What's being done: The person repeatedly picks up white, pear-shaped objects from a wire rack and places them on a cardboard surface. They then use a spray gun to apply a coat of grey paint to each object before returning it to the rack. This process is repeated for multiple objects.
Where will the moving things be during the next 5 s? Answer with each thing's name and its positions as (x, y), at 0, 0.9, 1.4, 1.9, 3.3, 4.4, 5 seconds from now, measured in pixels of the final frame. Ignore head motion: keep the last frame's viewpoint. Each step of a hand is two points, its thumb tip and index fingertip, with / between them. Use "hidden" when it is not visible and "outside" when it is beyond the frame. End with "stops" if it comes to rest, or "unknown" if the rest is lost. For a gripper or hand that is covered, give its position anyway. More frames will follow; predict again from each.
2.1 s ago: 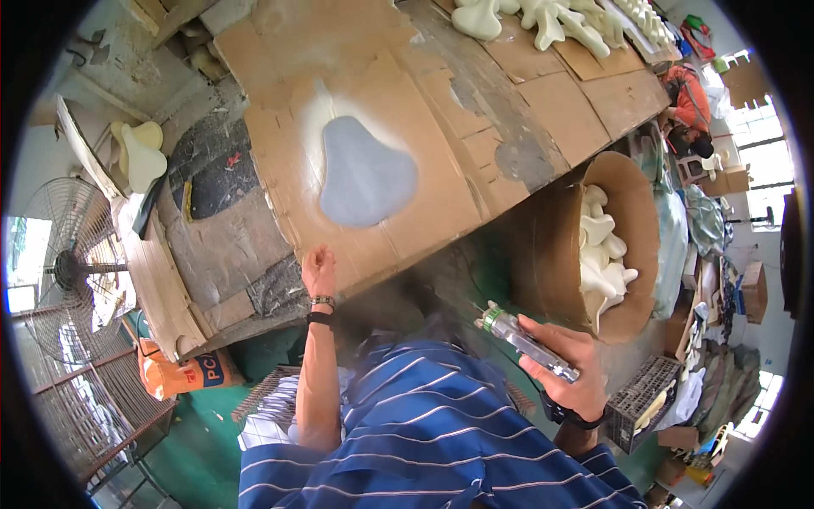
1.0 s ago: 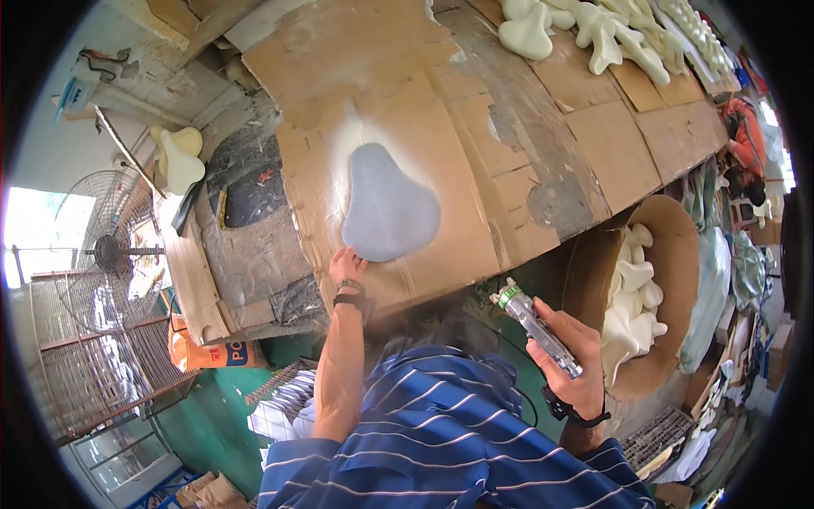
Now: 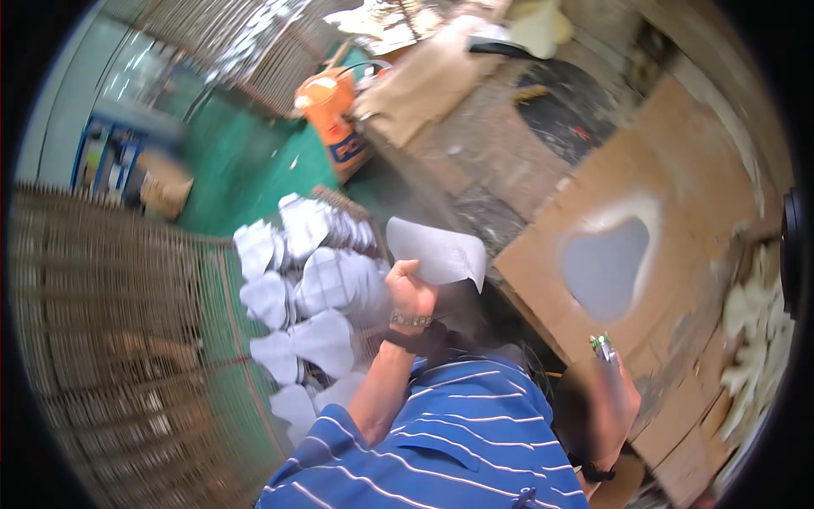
metal spray gun: (607, 361) (459, 334) (441, 365) (571, 404) (597, 397) (592, 424) (594, 443)
grey pear-shaped saddle cover: (438, 251) (326, 289) (335, 275) stops
left hand: (408, 261)/(411, 240) (353, 315)/(354, 313) (378, 322)/(385, 314) (414, 273)/(408, 275) (433, 265)/(440, 259) stops
right hand: (598, 383)/(615, 354) (451, 350)/(463, 317) (427, 380)/(447, 347) (553, 412)/(587, 396) (581, 405)/(617, 383) (575, 435)/(614, 412) (575, 449)/(618, 431)

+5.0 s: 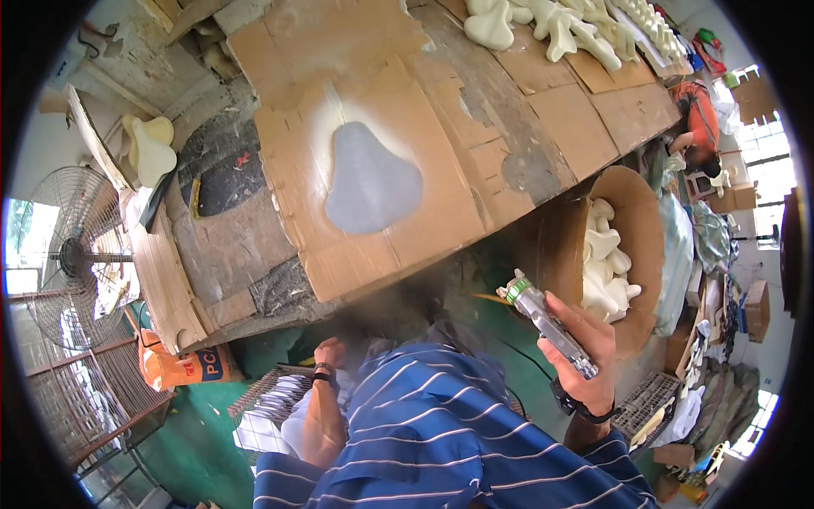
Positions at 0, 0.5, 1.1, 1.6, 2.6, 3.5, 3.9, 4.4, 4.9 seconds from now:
metal spray gun: (548, 324) (555, 330) (565, 328) (546, 325) (528, 314) (446, 214) (447, 209) (471, 214) (395, 288)
grey pear-shaped saddle cover: (370, 183) (370, 183) (370, 183) (370, 180) (355, 143) (367, 134) (273, 137) (240, 373) (212, 444)
left hand: (336, 345)/(334, 338) (330, 333)/(332, 325) (337, 226)/(328, 219) (334, 217)/(320, 206) (330, 160)/(327, 151) (326, 145)/(323, 136) (218, 167)/(220, 142) (257, 389)/(238, 370) (221, 451)/(213, 445)
right hand: (544, 343)/(549, 293) (559, 357)/(553, 299) (559, 347)/(565, 303) (542, 346)/(548, 303) (526, 335)/(524, 293) (449, 221)/(454, 222) (451, 216)/(454, 217) (470, 227)/(477, 226) (404, 300)/(406, 294)

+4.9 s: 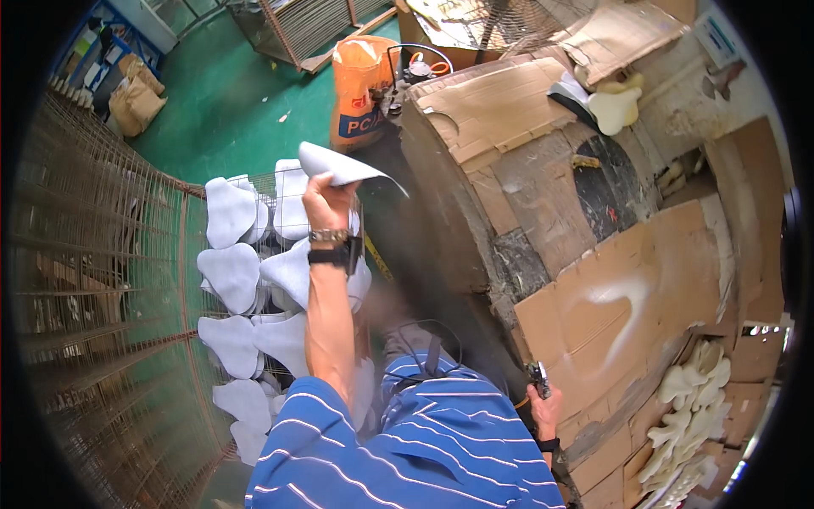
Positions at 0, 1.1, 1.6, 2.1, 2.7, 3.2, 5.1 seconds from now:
metal spray gun: (539, 379) (515, 348) (513, 340) (508, 330) (511, 343) (527, 385) (622, 379)
grey pear-shaped saddle cover: (343, 167) (307, 205) stops
wire mesh shelf: hidden hidden (118, 334) (109, 368) (199, 328) (277, 295) (267, 304)
left hand: (326, 176)/(329, 161) (282, 240)/(275, 234) (217, 228)/(199, 222) (68, 306)/(51, 309) (201, 319)/(168, 316) (358, 315)/(353, 305) (373, 310)/(372, 305)
right hand: (531, 388)/(532, 387) (510, 364)/(515, 358) (513, 352)/(516, 352) (508, 344)/(505, 326) (507, 355)/(509, 350) (515, 393)/(524, 376) (555, 332)/(577, 322)

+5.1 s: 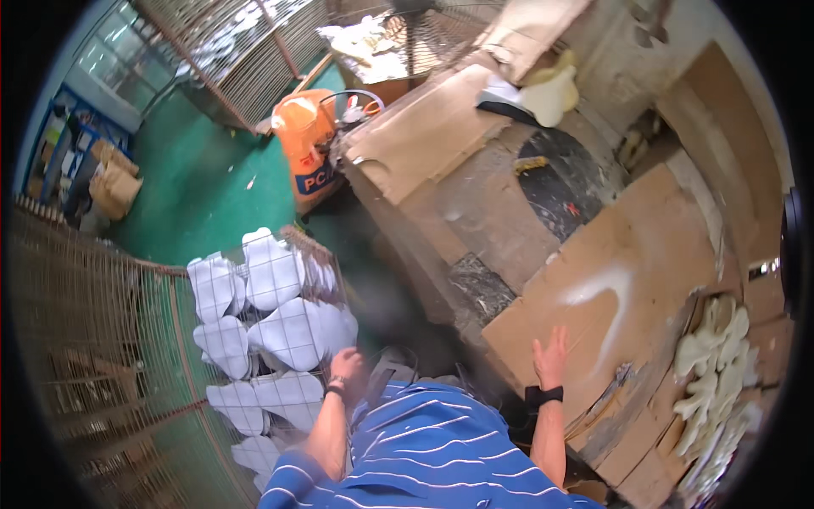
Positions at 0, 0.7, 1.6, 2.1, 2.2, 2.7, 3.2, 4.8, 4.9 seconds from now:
left hand: (360, 352)/(359, 347) (308, 338)/(307, 333) (269, 250)/(252, 245) (271, 248)/(256, 258) (271, 247)/(256, 257) (266, 252)/(250, 259) (263, 259)/(247, 268) (268, 246)/(249, 255) (271, 242)/(251, 254)
right hand: (538, 344)/(561, 329) (464, 290)/(502, 256) (307, 133)/(304, 125) (296, 151)/(299, 155) (301, 147)/(304, 152) (312, 162)/(316, 162) (316, 169)/(323, 157) (328, 144)/(336, 143) (322, 133)/(330, 134)

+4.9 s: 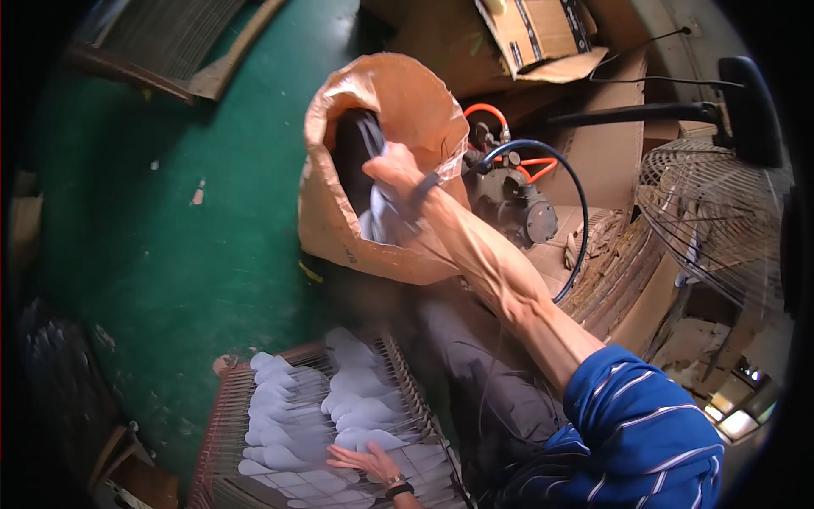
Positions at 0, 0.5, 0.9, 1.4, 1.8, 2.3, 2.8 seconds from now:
stack of dark saddle covers: (371, 176) (586, 441) (580, 465) (586, 462) (576, 462) (596, 466) (648, 468)
left hand: (372, 439)/(331, 446) (357, 414)/(319, 419) (432, 479)/(426, 453) (552, 469)/(565, 455) (561, 462)/(561, 452) (619, 465)/(618, 456) (631, 486)/(650, 474)
right hand: (369, 170)/(376, 161) (621, 437)/(629, 425) (600, 463)/(600, 461) (605, 479)/(606, 470) (598, 473)/(600, 464) (601, 465)/(598, 462) (630, 465)/(624, 454)

